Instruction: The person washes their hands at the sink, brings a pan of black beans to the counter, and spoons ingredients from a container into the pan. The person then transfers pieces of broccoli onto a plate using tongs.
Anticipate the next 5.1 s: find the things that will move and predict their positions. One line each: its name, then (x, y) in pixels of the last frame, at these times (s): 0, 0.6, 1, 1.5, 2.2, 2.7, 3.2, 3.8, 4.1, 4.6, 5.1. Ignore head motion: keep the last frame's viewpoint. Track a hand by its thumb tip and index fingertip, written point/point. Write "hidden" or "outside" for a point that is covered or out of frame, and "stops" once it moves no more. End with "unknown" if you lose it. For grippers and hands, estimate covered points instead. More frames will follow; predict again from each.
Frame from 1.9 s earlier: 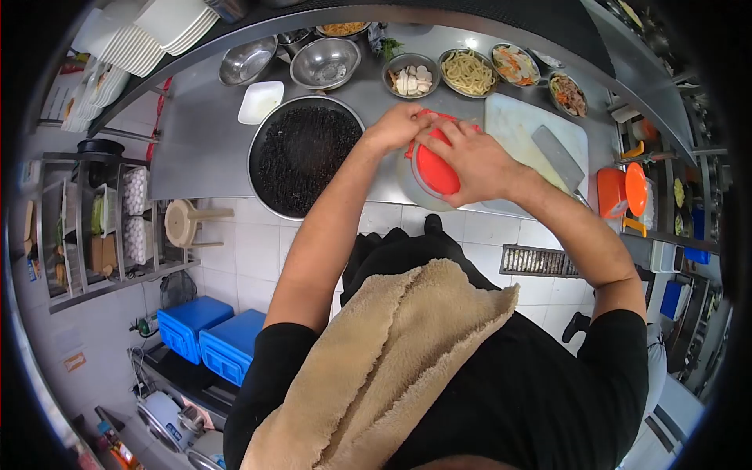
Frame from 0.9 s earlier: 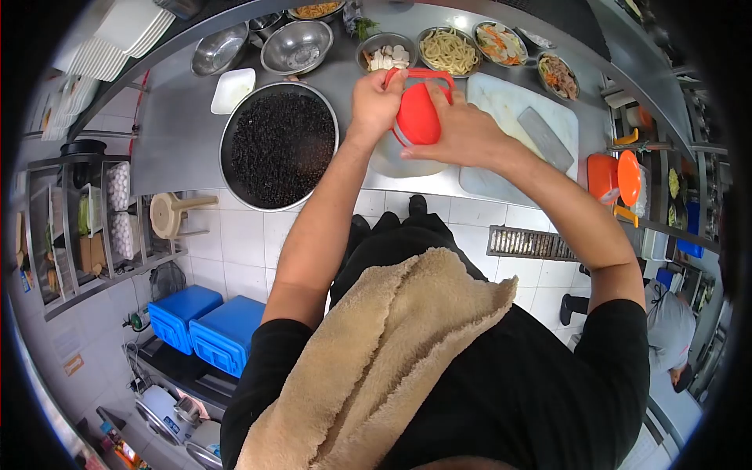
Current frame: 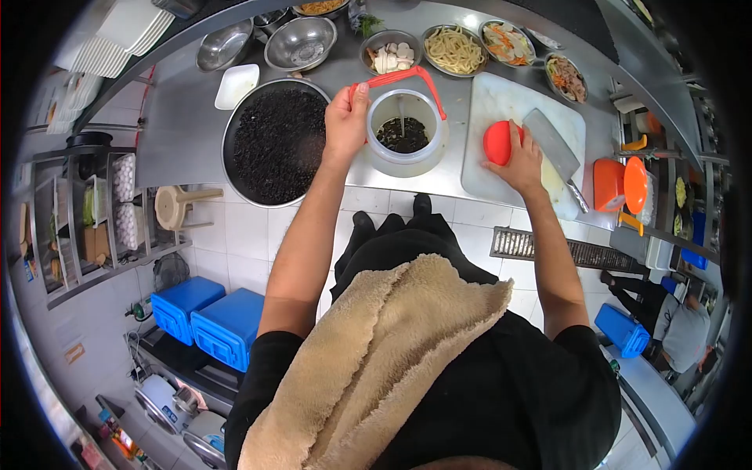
translucent plastic jar with red handle: (405, 132) (410, 137) (408, 124) (399, 108) (381, 103) (381, 103) (381, 103) (381, 103) (390, 98) (328, 62) (223, 139)
large round pan of black beans: (281, 142) (281, 142) (281, 142) (281, 142) (281, 142) (279, 143) (281, 142) (292, 135) (288, 134) (311, 142) (342, 140)
metal spoon: (403, 119) (403, 112) (402, 107) (402, 101) (404, 83) (308, 145) hidden hidden hidden hidden hidden
left hand: (362, 86)/(369, 102) (380, 84)/(383, 94) (370, 80)/(371, 87) (359, 65)/(361, 72) (271, 99)/(260, 102) (232, 184)/(246, 186) (238, 181)/(248, 183) (238, 143)/(225, 136) (356, 51)/(364, 59) (246, 49)/(268, 54) (147, 150)/(165, 145)
right hand: (489, 160)/(516, 119) (395, 133)/(392, 132) (413, 120)/(413, 118) (417, 89)/(418, 88) (429, 76)/(435, 89) (321, 145)/(329, 149) (312, 141)/(318, 143) (324, 136)/(330, 140) (328, 142)/(334, 144) (357, 148)/(359, 148) (385, 143)/(390, 144)

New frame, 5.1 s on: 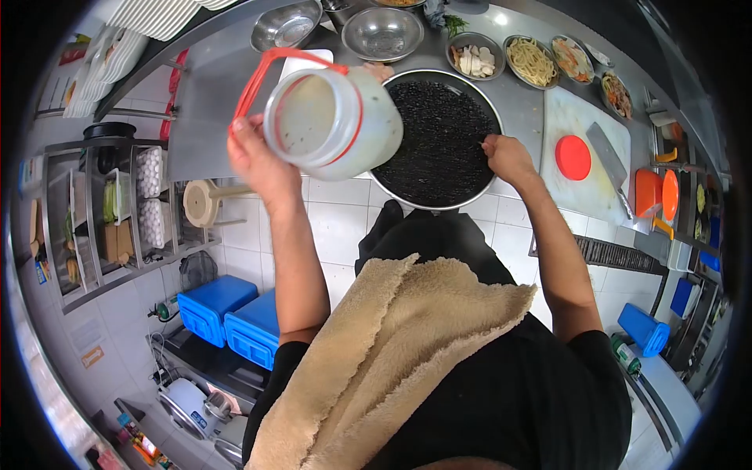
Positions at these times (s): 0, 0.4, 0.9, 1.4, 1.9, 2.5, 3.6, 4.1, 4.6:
translucent plastic jar with red handle: (335, 122) (332, 128) (363, 124) (371, 116) (369, 117) (373, 117) (384, 111) stops
large round pan of black beans: (434, 139) (466, 135) stops
metal spoon: hidden hidden hidden (505, 138) (408, 121) (481, 110) (500, 131) (477, 107) (447, 118)
left hand: (233, 123)/(257, 119) (289, 120)/(291, 122) (329, 109)/(326, 113) (359, 91)/(351, 95) (366, 81)/(359, 85) (362, 85)/(357, 92) (401, 79)/(393, 84) stops
right hand: (487, 147)/(488, 148) (516, 145)/(519, 149) (512, 149)/(511, 160) (517, 148)/(515, 157) (435, 142)/(432, 135) (505, 133)/(501, 133) (513, 134)/(504, 139) (496, 113)/(483, 115) (479, 142)/(466, 125)

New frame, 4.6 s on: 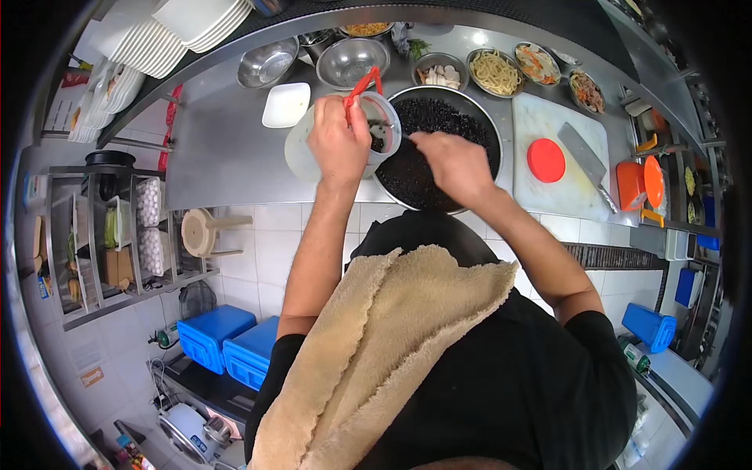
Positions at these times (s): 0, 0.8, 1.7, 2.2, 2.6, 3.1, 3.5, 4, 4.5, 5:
metal spoon: (401, 134) (462, 147) (385, 145) (446, 118) (465, 121) (458, 141) (460, 141) (411, 128) (394, 143) (492, 168)
right hand: (433, 152)/(419, 139) (475, 149)/(469, 154) (413, 160)/(402, 150) (473, 139)/(466, 129) (479, 131)/(474, 131) (467, 141)/(463, 145) (475, 143)/(468, 149) (435, 138)/(427, 133) (431, 159)/(417, 146) (508, 174)/(509, 175)

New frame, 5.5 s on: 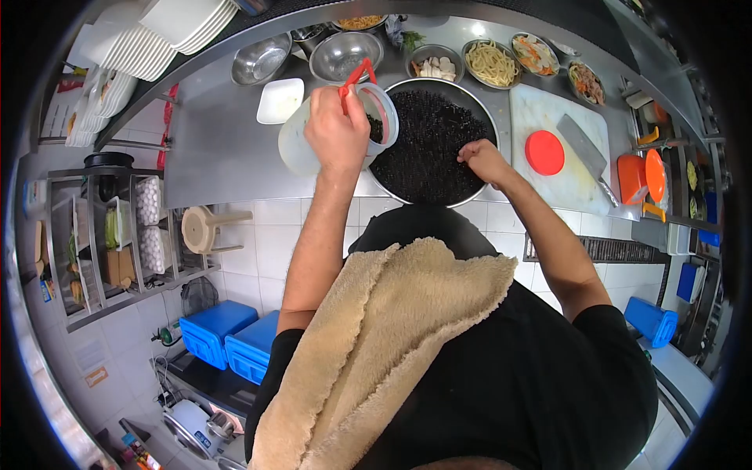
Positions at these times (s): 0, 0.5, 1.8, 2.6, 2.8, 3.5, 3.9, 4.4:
metal spoon: (456, 159) (451, 151) (443, 109) (446, 132) (443, 138) (449, 101) (392, 127) (431, 104)
right hand: (464, 156)/(458, 160) (466, 155)/(460, 161) (468, 130)/(459, 116) (458, 130)/(451, 132) (455, 139)/(450, 146) (466, 109)/(458, 110) (429, 146)/(414, 131) (458, 116)/(452, 109)

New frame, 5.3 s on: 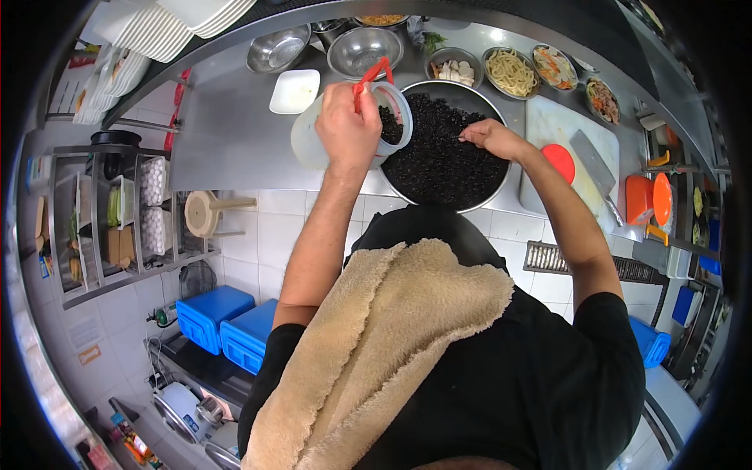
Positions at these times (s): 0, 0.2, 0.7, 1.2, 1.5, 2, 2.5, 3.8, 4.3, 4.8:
metal spoon: (457, 139) (455, 141) (478, 124) (391, 131) (406, 134) (410, 123) (415, 111) (468, 139) (397, 138) (402, 134)
left hand: (368, 88)/(361, 94) (370, 87)/(363, 95) (372, 86)/(365, 94) (367, 87)/(359, 95) (360, 90)/(354, 96) (356, 91)/(350, 98) (349, 90)/(341, 103) (373, 83)/(366, 90) (375, 85)/(366, 93) (370, 82)/(361, 90)
right hand: (465, 138)/(462, 141) (468, 140)/(464, 147) (496, 127)/(487, 133) (420, 135)/(408, 128) (445, 137)/(431, 130) (382, 124)/(381, 120) (452, 120)/(444, 113) (486, 143)/(476, 147) (417, 147)/(407, 140) (431, 154)/(419, 139)

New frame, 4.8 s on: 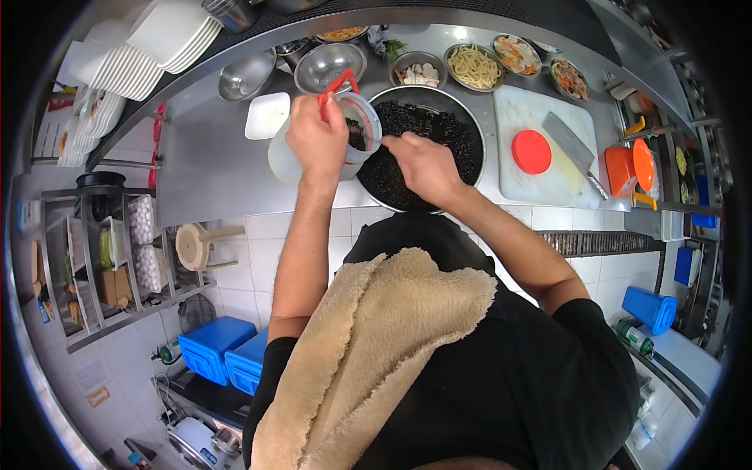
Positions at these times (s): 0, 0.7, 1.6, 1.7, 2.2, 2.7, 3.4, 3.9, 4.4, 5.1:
translucent plastic jar with red handle: (323, 139) (319, 148) (294, 169) (295, 170) (285, 171) (285, 170) (309, 152) (331, 145) (336, 139) (339, 137)
metal spoon: (372, 142) (342, 144) (295, 152) (295, 152) (295, 152) (295, 152) (295, 152) (354, 129) (372, 124) (446, 166)
empty stainless steel bowl: (330, 68) (330, 68) (328, 70) (328, 69) (351, 71) (423, 40) (425, 33) (425, 33) hidden hidden
left hand: (333, 96)/(326, 106) (282, 125)/(286, 129) (239, 162)/(252, 162) (237, 165)/(249, 166) (230, 166)/(243, 165) (228, 165)/(243, 165) (260, 133)/(269, 136) (335, 101)/(330, 111) (346, 96)/(338, 104) (343, 91)/(337, 103)
right hand: (402, 158)/(389, 145) (365, 142)/(360, 135) (344, 73)/(344, 75) (341, 70)/(341, 75) (370, 70)/(372, 70) (443, 39)/(440, 43) (439, 50)/(436, 54) (375, 133)/(371, 125) (403, 132)/(395, 123) (460, 167)/(453, 168)

